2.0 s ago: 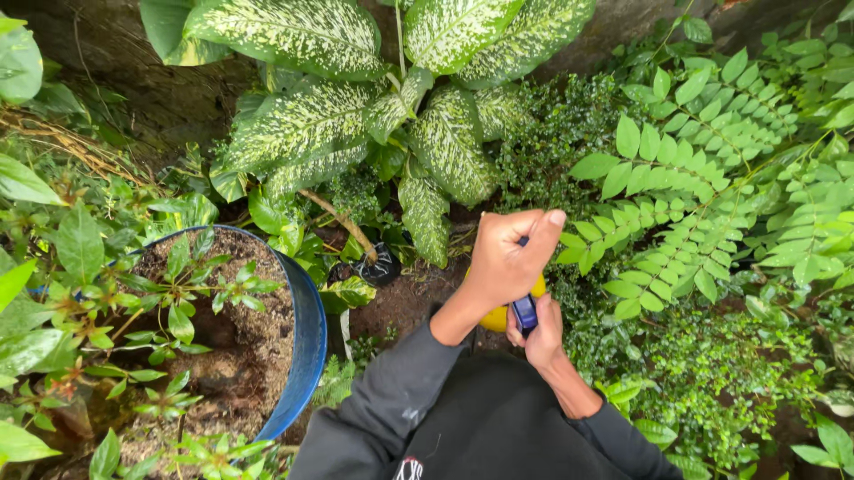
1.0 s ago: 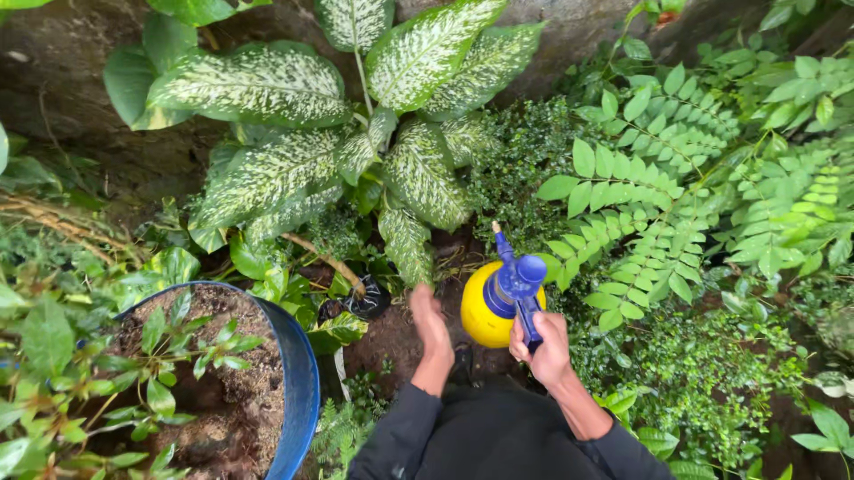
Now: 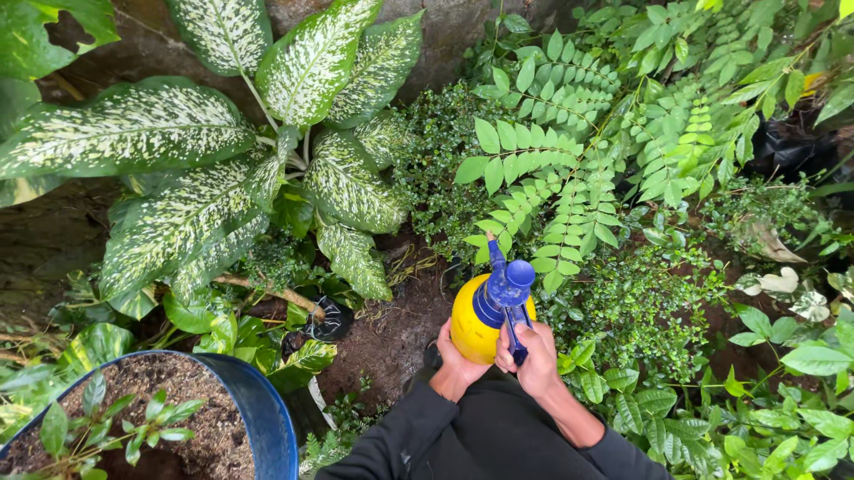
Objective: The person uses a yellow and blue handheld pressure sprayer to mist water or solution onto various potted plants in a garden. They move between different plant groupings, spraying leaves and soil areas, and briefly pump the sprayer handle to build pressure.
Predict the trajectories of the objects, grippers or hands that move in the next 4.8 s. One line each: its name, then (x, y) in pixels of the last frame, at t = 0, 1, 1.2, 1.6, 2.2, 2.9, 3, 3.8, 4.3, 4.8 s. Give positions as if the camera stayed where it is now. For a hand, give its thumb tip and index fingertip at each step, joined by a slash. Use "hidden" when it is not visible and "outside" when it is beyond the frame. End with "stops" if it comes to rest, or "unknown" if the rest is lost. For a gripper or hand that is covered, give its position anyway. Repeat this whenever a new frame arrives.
yellow and blue pressure sprayer: (495, 309) (504, 311) (496, 311) (493, 312) (489, 313) (505, 311) (506, 311) (512, 305) (501, 303) (540, 315)
left hand: (454, 317)/(482, 305) (463, 320)/(492, 309) (456, 323)/(485, 310) (453, 323)/(483, 310) (451, 324)/(479, 310) (464, 319)/(491, 308) (464, 319)/(492, 308) (466, 307)/(499, 299) (461, 304)/(489, 291) (489, 309)/(522, 304)
right hand: (522, 327)/(506, 343) (534, 331)/(519, 347) (525, 328)/(510, 345) (521, 328)/(507, 345) (517, 328)/(503, 345) (534, 330)/(518, 345) (536, 330)/(520, 345) (546, 325)/(528, 341) (529, 332)/(515, 350) (578, 344)/(556, 356)

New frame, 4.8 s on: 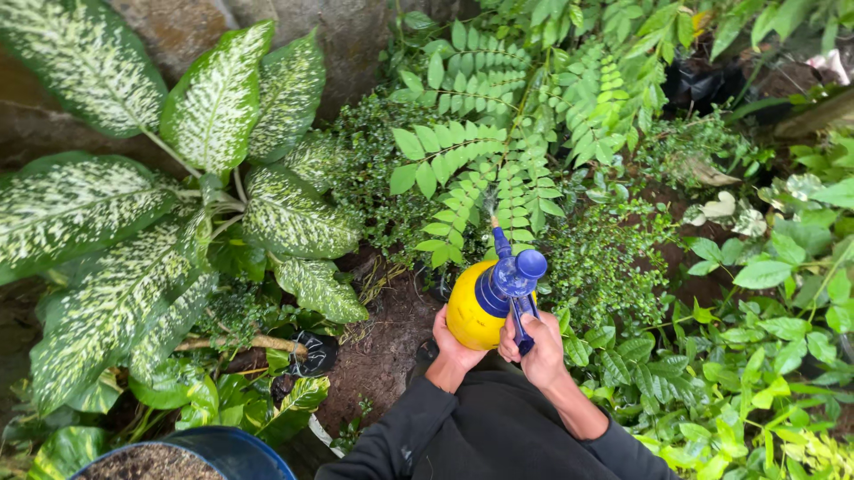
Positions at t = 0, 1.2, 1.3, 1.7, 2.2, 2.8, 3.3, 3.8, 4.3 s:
yellow and blue pressure sprayer: (492, 296) (504, 305) (502, 308) (517, 322) (593, 358) outside outside outside outside
left hand: (449, 303)/(478, 289) (459, 316)/(491, 308) (459, 315)/(491, 308) (474, 317)/(513, 324) (543, 337)/(579, 371) (661, 430)/(679, 476) (635, 455)/outside (639, 461)/outside outside
right hand: (528, 316)/(513, 333) (535, 323)/(517, 341) (532, 324)/(514, 342) (546, 337)/(524, 352) (623, 383)/(594, 384) outside outside outside outside

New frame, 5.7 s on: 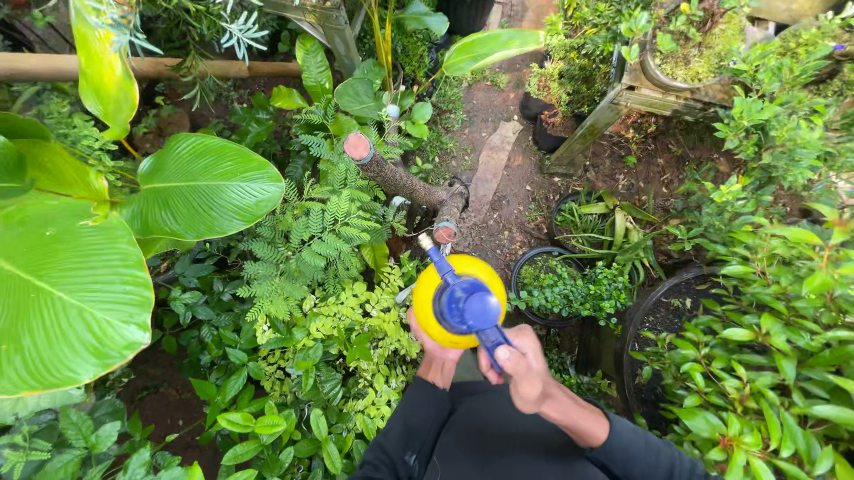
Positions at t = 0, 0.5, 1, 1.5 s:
yellow and blue pressure sprayer: (459, 301) (469, 283) (463, 329) (481, 394)
left hand: (416, 300)/(445, 278) (418, 283)/(450, 259) (421, 326)/(449, 306) (432, 392)/(463, 371)
right hand: (501, 352)/(489, 373) (520, 323)/(502, 347) (500, 361)/(488, 388) (527, 442)/(513, 476)

